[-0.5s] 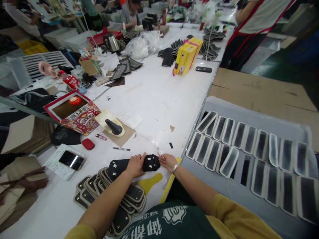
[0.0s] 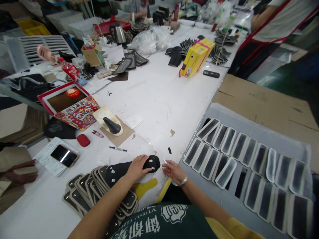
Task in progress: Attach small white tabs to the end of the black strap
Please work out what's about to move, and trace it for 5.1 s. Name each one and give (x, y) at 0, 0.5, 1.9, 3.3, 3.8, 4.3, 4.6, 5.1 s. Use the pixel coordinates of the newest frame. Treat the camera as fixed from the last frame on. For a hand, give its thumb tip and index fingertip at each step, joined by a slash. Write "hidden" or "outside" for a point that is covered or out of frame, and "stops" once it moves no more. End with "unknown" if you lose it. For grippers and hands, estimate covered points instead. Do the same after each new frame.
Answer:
black strap stack with white tabs: (133, 169) (133, 169) (137, 166) (154, 164) (154, 164) stops
thin white stick tool: (165, 161) (166, 158) (162, 174) (152, 145) (148, 142) (147, 140) stops
left hand: (150, 169)/(149, 158) (150, 161)/(147, 161) (151, 158)/(150, 151) (145, 146)/(144, 145) (143, 146)/(144, 142) stops
right hand: (165, 163)/(166, 161) (167, 160)/(164, 157) (166, 175)/(163, 174) (151, 145)/(150, 144) (148, 143)/(146, 141) (147, 141)/(145, 141) stops

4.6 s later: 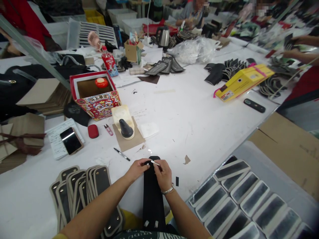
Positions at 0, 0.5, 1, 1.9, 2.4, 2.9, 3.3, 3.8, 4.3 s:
thin white stick tool: (156, 163) (155, 162) (156, 163) (156, 162) (156, 160) (166, 159) (167, 160) (158, 161) (160, 160)
right hand: (156, 164)/(154, 162) (156, 164)/(154, 162) (156, 165)/(154, 163) (157, 162)/(154, 161) (157, 162)/(154, 160) (166, 159)/(166, 158) (166, 160)/(165, 160) (158, 162)/(156, 160) (160, 160)/(159, 159)

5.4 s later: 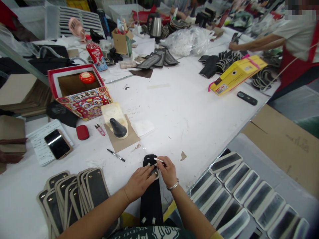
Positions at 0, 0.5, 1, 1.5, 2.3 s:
left hand: (151, 180)/(156, 175) (151, 180)/(155, 175) (151, 180)/(155, 175) (151, 179)/(155, 175) (149, 170)/(152, 167)

